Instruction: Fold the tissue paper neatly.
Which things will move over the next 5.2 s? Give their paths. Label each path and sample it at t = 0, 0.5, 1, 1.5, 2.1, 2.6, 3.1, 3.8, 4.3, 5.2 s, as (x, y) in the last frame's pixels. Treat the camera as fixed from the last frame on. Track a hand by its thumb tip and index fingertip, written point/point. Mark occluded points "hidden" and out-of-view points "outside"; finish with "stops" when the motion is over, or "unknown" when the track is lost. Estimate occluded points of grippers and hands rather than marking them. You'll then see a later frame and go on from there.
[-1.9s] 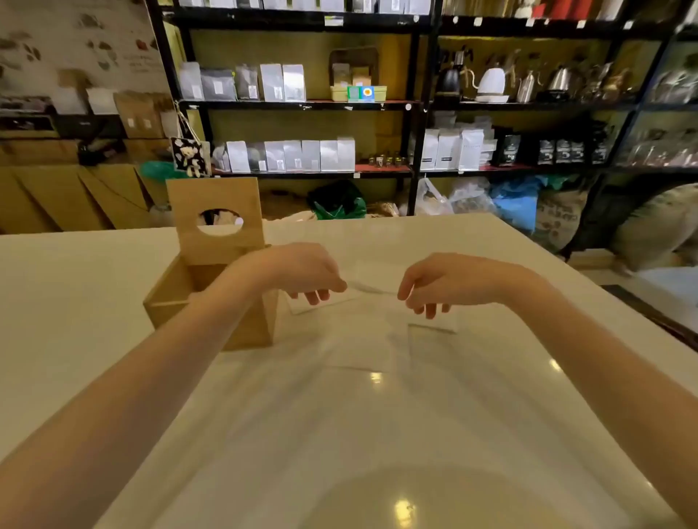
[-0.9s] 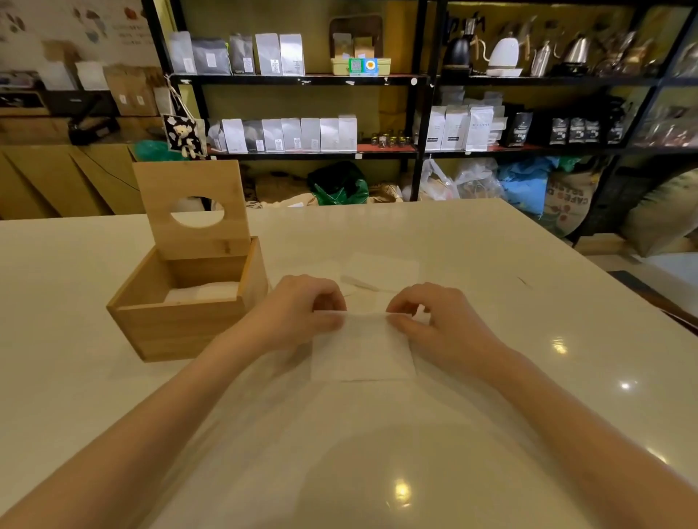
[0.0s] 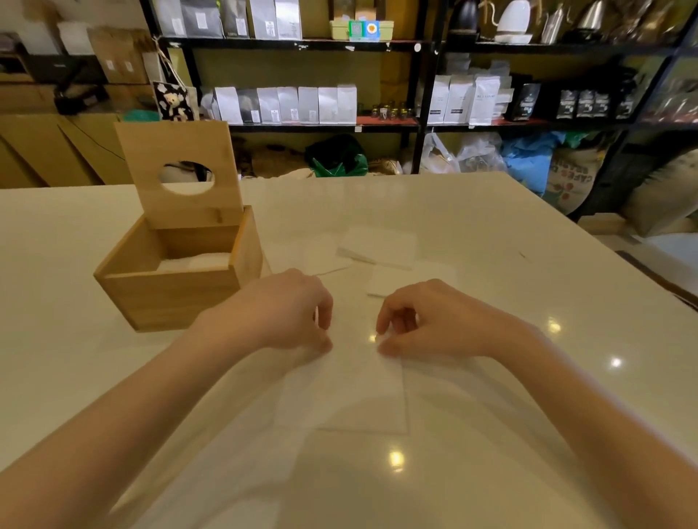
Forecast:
white tissue sheet: (377, 247) (377, 247) (382, 252) (385, 245) (365, 272) (352, 380) (353, 374) (350, 397) stops
white tissue sheet: (409, 276) (409, 276) (409, 276) (409, 276) (409, 276) (409, 276) (409, 276) (409, 276) (419, 281) (368, 326)
left hand: (340, 337)/(332, 326) (383, 200)/(378, 197) (352, 226)/(360, 220) (359, 208)/(357, 208) (338, 232)/(345, 237) (312, 343)/(316, 353) (314, 348)/(311, 349) (393, 249)/(404, 233) (391, 252)/(396, 255) (334, 291)/(339, 297)
right hand: (376, 344)/(376, 335) (396, 210)/(388, 209) (407, 233)/(405, 238) (408, 223)/(404, 224) (393, 238)/(393, 242) (374, 358)/(370, 360) (379, 343)/(378, 348) (451, 250)/(442, 234) (444, 261)/(441, 261) (395, 289)/(391, 294)

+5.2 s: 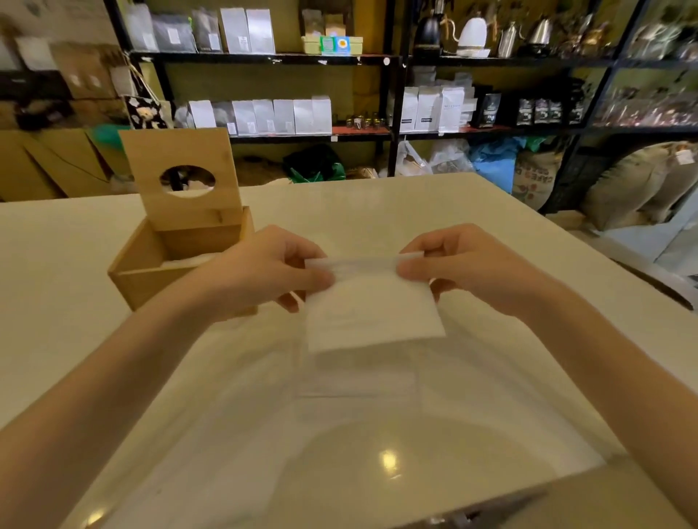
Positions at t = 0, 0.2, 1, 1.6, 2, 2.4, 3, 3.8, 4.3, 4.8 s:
white tissue sheet: (373, 303) (355, 339) (360, 369) (360, 369) (360, 369) (360, 369) (360, 369) hidden hidden hidden
white tissue sheet: (299, 255) (299, 255) hidden hidden (325, 260) (339, 250) (353, 308) (359, 358) (362, 362) (342, 347)
left hand: (341, 275)/(346, 280) (329, 312)/(332, 320) (337, 279)/(327, 263) (300, 250)/(285, 227) (296, 244)/(292, 236) (312, 235)/(309, 235) (323, 287)/(333, 286) (334, 318)/(329, 275) (331, 337)/(334, 330) (308, 318)/(315, 315)
right hand: (394, 269)/(392, 274) (380, 315)/(378, 321) (366, 283)/(364, 273) (318, 235)/(307, 219) (321, 241)/(310, 232) (348, 231)/(343, 233) (383, 273)/(371, 270) (381, 326)/(371, 279) (394, 335)/(379, 323) (369, 315)/(355, 312)

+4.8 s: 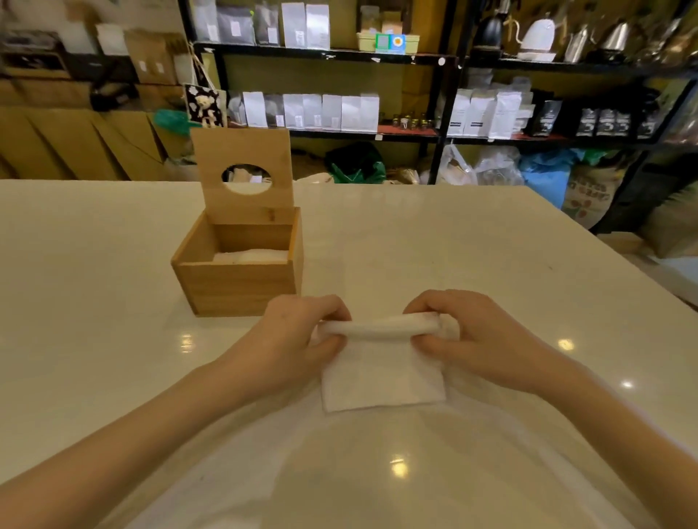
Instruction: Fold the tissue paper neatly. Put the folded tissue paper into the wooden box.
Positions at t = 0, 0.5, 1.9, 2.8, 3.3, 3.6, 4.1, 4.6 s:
white tissue sheet: (382, 362) (270, 258) (263, 267) (255, 259) (264, 265) (261, 265) (259, 265) (246, 245)
left hand: (352, 329)/(359, 327) (238, 230)/(234, 225) (217, 242)/(221, 242) (226, 233)/(226, 229) (231, 274)/(225, 249) (240, 261)/(225, 249) (246, 247)/(226, 243) (232, 200)/(232, 179)
right hand: (414, 335)/(400, 329) (298, 234)/(297, 229) (292, 228)/(293, 238) (287, 226)/(289, 226) (275, 272)/(289, 245) (263, 262)/(288, 248) (252, 246)/(282, 244) (274, 201)/(277, 189)

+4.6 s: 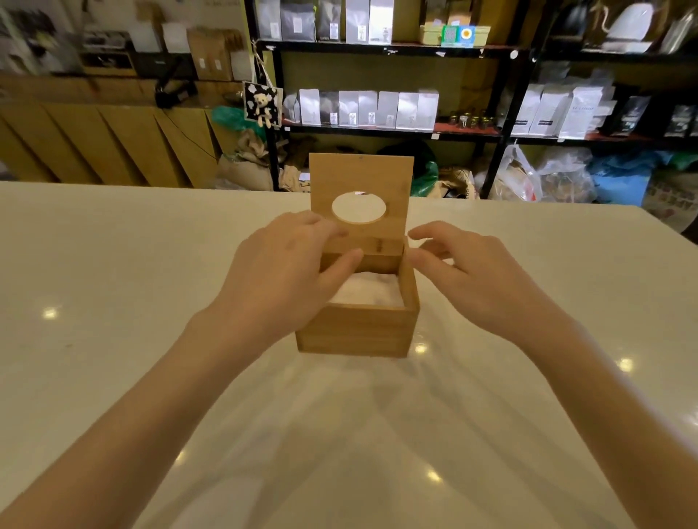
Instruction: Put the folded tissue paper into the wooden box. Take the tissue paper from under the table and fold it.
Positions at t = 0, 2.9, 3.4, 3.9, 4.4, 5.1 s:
stack of white tissues: hidden hidden outside outside hidden (434, 429)
stack of white tissues: hidden (385, 509) outside outside outside (537, 416)
right hand: (403, 243)/(397, 224) (386, 511)/(387, 473) outside/(400, 517) outside outside (513, 377)/(503, 374)

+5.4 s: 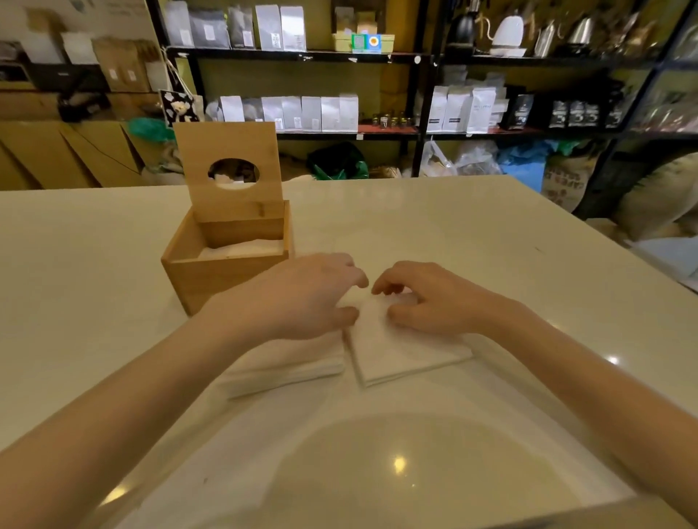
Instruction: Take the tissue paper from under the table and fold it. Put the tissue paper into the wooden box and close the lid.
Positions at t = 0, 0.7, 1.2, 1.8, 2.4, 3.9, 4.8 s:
stack of white tissues: (406, 338) (406, 338) (406, 293) (284, 322) (280, 336) (244, 266) (235, 228)
left hand: (368, 304)/(379, 272) (385, 322)/(376, 312) (391, 272)/(392, 264) (244, 297)/(245, 298) (243, 320)/(229, 315) (192, 253)/(209, 226) (207, 209)/(199, 221)
right hand: (385, 307)/(369, 289) (407, 318)/(386, 280) (417, 270)/(412, 267) (307, 296)/(302, 286) (303, 317)/(311, 268) (272, 263)/(270, 229) (254, 200)/(270, 208)

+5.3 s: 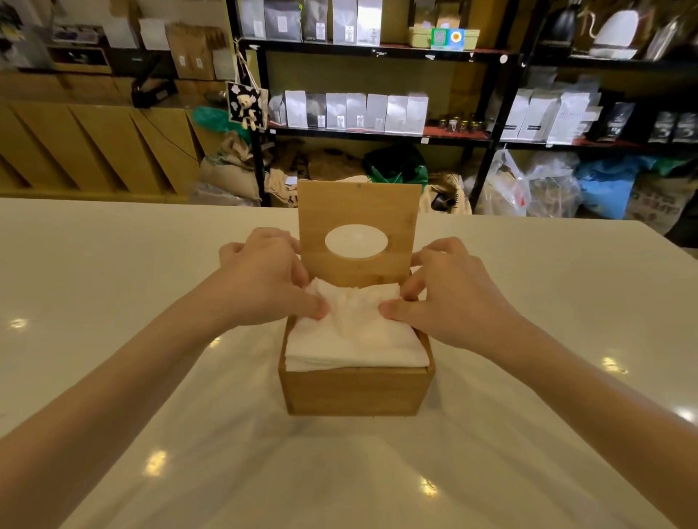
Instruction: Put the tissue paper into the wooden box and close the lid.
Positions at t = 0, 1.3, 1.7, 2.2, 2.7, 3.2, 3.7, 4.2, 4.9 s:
wooden box lid with oval hole: (357, 239) (357, 239) (357, 239) (357, 239) (357, 239) (357, 239) (357, 239) (356, 243) (356, 305)
left hand: (331, 303)/(314, 290) (333, 352)/(318, 293) (328, 355)/(308, 314) (348, 326)/(332, 303) (346, 323)/(334, 300) (324, 334)/(324, 307) (341, 218)/(310, 128) (331, 214)/(322, 185) (330, 345)/(331, 319)
right hand: (377, 298)/(391, 304) (392, 361)/(383, 306) (397, 355)/(394, 315) (351, 324)/(360, 305) (354, 329)/(361, 299) (375, 343)/(376, 307) (386, 201)/(400, 125) (388, 212)/(379, 182) (397, 347)/(382, 326)

